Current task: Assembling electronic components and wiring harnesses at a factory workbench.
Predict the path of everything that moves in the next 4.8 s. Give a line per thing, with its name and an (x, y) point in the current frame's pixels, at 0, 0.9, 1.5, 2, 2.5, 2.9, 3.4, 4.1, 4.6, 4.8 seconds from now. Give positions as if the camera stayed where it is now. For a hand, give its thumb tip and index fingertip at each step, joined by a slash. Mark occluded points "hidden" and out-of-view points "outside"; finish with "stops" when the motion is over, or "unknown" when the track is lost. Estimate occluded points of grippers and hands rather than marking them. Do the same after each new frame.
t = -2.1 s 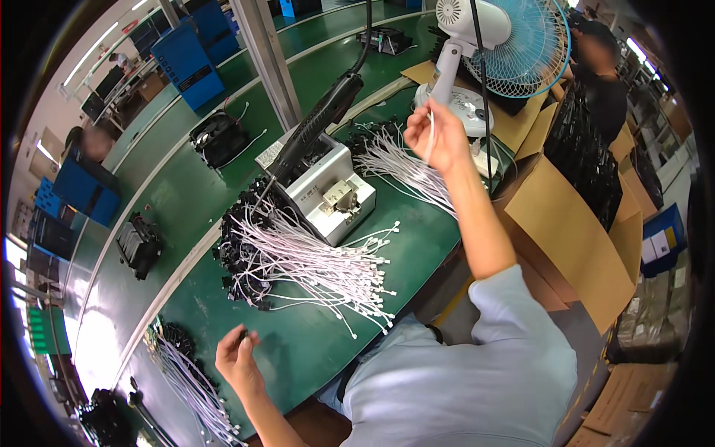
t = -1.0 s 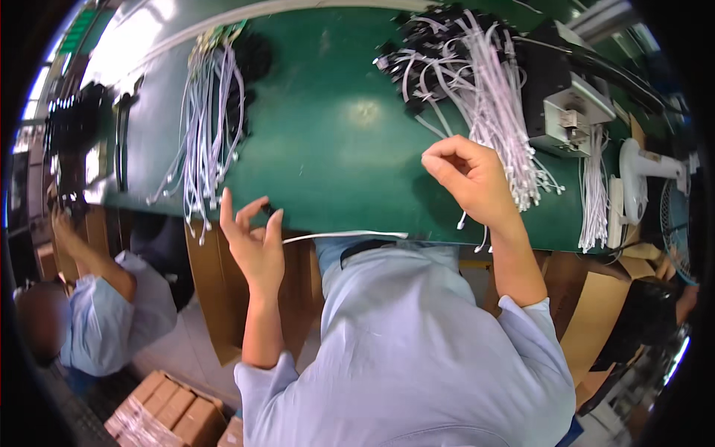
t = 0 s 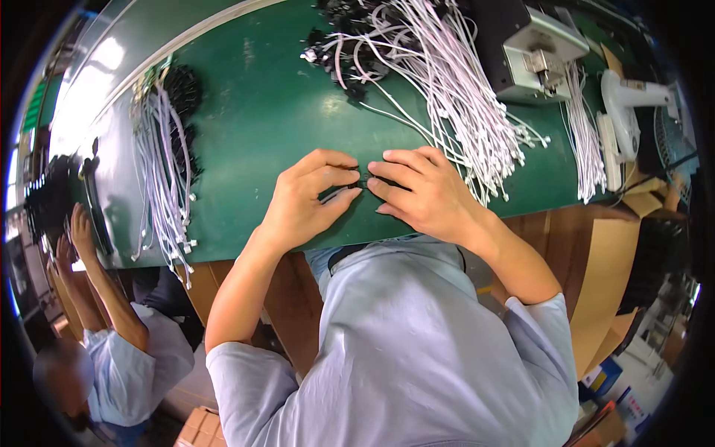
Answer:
black housing with heat sink: hidden hidden hidden hidden outside outside (311, 178) outside (194, 271) (187, 248)
white cable with connectors: (333, 196) (341, 189) (275, 226) (439, 187) (441, 166) (549, 161) (572, 224) hidden hidden hidden
small black plastic clip: (360, 179) (360, 183) (396, 184) (428, 185) (540, 155) (630, 187) (663, 121) (383, 125) (407, 129) (408, 125)
left hand: (350, 193)/(352, 171) (353, 195)/(359, 136) (364, 196)/(384, 150) (409, 221)/(427, 117) outside outside (248, 194)/(249, 60) (329, 222)/(354, 151) (209, 83)/(213, 59) (163, 75)/(168, 68)
right hand: (388, 209)/(376, 186) (388, 223)/(375, 187) (385, 217)/(370, 195) (409, 199)/(413, 183) (542, 164)/(520, 145) (628, 205)/(618, 171) unknown

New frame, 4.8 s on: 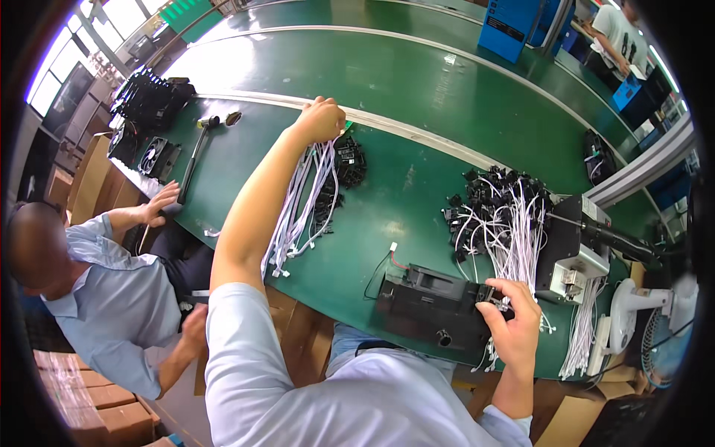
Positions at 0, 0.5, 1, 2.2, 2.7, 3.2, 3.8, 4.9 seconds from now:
black electric screwdriver: (620, 241) (620, 241) (620, 241) (620, 241) (620, 241) (620, 241) (636, 245) (655, 297)
black housing with heat sink: (433, 307) (435, 305) (437, 305) (453, 302) (481, 319) (486, 316) (493, 307) (506, 308)
green circuit board with ribbon cable: hidden (330, 119) (265, 82) (401, 168) (485, 284) (473, 283) (485, 281) (475, 267)
small black plastic clip: (486, 293) (487, 287) (489, 282) (490, 275) hidden hidden hidden hidden
left hand: (334, 130)/(340, 128) (331, 130)/(331, 125) (259, 86)/(259, 80) (339, 195)/(357, 152) (464, 291)/(478, 286) (446, 299)/(466, 289) (460, 302)/(467, 293) (452, 277)/(468, 271)
right hand: (480, 309)/(493, 286) (481, 301)/(493, 279) (485, 295)/(496, 275) (489, 287)/(498, 266) (485, 285)/(488, 262) (486, 293)/(491, 264) (662, 238)/(649, 220) unknown

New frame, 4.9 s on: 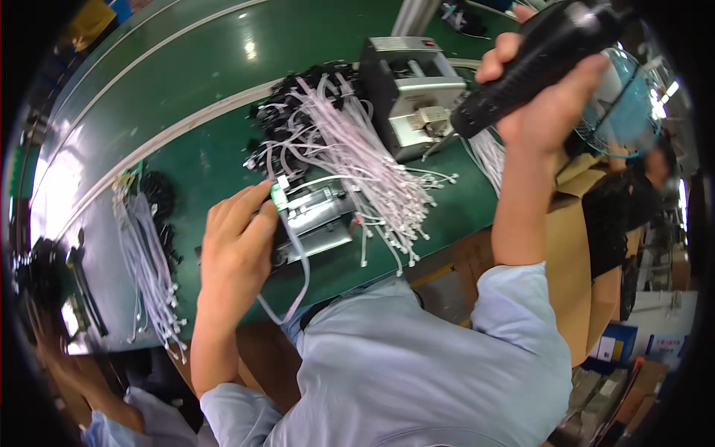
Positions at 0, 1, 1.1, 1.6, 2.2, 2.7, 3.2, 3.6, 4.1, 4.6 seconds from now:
black electric screwdriver: (536, 65) (341, 41) (324, 48) (360, 29) (340, 34) (287, 71) (283, 84) (293, 87) (304, 85) outside
black housing with heat sink: (304, 221) (299, 233) (298, 234) (299, 235) (300, 236) (302, 239) (304, 241) (305, 243) (307, 242) (299, 239)
green circuit board with ribbon cable: (279, 197) (289, 201) (288, 202) (289, 200) (290, 202) (294, 204) (295, 209) (297, 212) (297, 212) (289, 211)
left hand: (266, 223)/(270, 208) (279, 232)/(282, 215) (278, 231)/(280, 216) (276, 229)/(281, 211) (276, 231)/(281, 214) (280, 241)/(285, 217) unknown
right hand: (612, 73)/(509, 15) (610, 15)/outside (586, 2)/outside (611, 16)/outside (603, 13)/outside outside unknown

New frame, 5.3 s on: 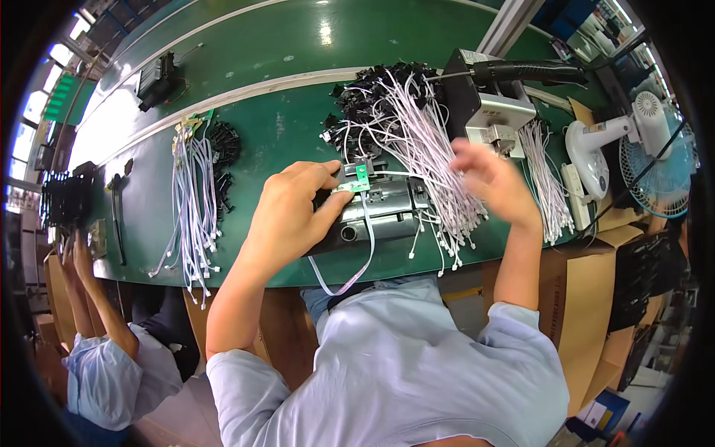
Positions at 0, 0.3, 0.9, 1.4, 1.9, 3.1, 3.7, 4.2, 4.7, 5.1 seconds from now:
black housing with heat sink: (363, 212) (354, 200) (350, 217) outside (360, 16) (432, 23) stops
green circuit board with ribbon cable: (360, 179) (355, 166) (324, 182) hidden hidden hidden hidden hidden hidden hidden
white cable with connectors: (397, 174) (401, 189) (375, 220) (394, 91) (400, 42) (509, 50) (509, 50) hidden hidden hidden
white cable with connectors: hidden hidden hidden hidden hidden (536, 144) (580, 168) (607, 120) (593, 145) (562, 156)
left hand: (340, 195)/(329, 185) (338, 182)/(330, 145) (299, 265)/(329, 153) (188, 137)/(174, 108) (235, 183)/(233, 165) (290, 221)/(291, 203) (291, 219)/(293, 203) (316, 201)/(315, 184) (329, 215)/(334, 197) (399, 238)/(407, 213)
right hand: (464, 173)/(458, 154) (434, 234)/(426, 225) (389, 262)/(361, 190) outside (358, 19)/(359, 8) (538, 139)/(538, 141) (600, 140)/(596, 142) (584, 119)/(578, 121) (611, 136)/(602, 137) (578, 141)/(574, 147)

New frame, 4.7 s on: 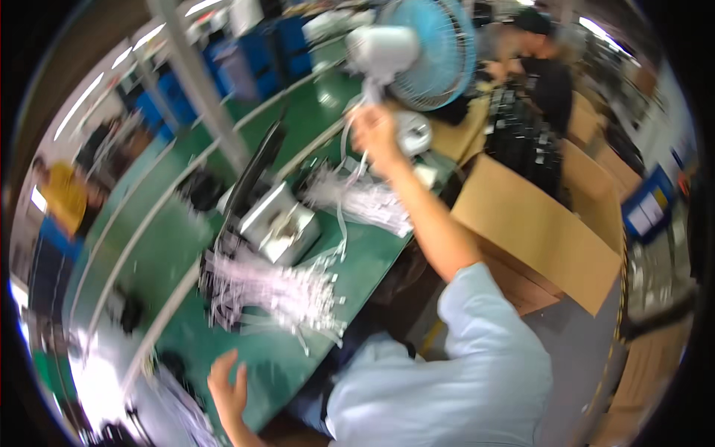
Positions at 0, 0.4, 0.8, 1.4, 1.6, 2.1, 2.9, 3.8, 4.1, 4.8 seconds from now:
white cable with connectors: (349, 140) (365, 162) hidden hidden hidden hidden hidden (314, 305) (288, 311) (277, 321)
left hand: (242, 369)/(235, 357) (281, 352)/(269, 334) (289, 338)/(278, 326) (282, 336)/(266, 322) (283, 335)/(269, 325) (287, 329)/(275, 322) (279, 324)/(271, 319) (298, 345)/(296, 338) (278, 337)/(279, 334) (268, 345)/(269, 342)
right hand: (351, 115)/(348, 125) (360, 140)/(364, 145) (307, 185)/(300, 183) (242, 250)/(237, 248) (234, 256)/(229, 254) (215, 268)/(210, 265) (202, 271)/(197, 267) (327, 279)/(308, 273) (336, 201)/(329, 203) (311, 272)/(308, 263)

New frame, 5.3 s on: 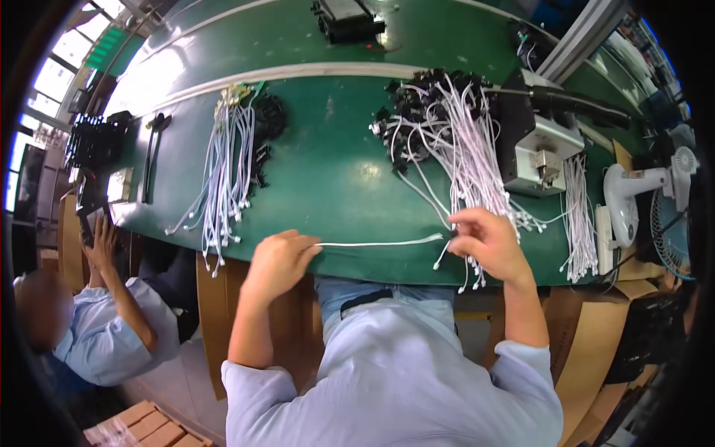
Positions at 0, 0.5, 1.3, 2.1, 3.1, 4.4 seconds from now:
white cable with connectors: (374, 244) (333, 246) (312, 247) (324, 245) (301, 239) (312, 236)
small black plastic clip: hidden hidden (282, 184) (328, 194) (392, 229) (390, 234)
left hand: (315, 247)/(314, 244) (285, 271)/(286, 255) (278, 189)/(282, 176) (317, 184)/(316, 164) (384, 237)/(394, 222) (382, 243)/(408, 192)
right hand: (452, 245)/(449, 223) (413, 235)/(407, 230) (415, 241)/(405, 234) (412, 242)/(406, 235) (409, 255)/(400, 236) (409, 254)/(398, 235)

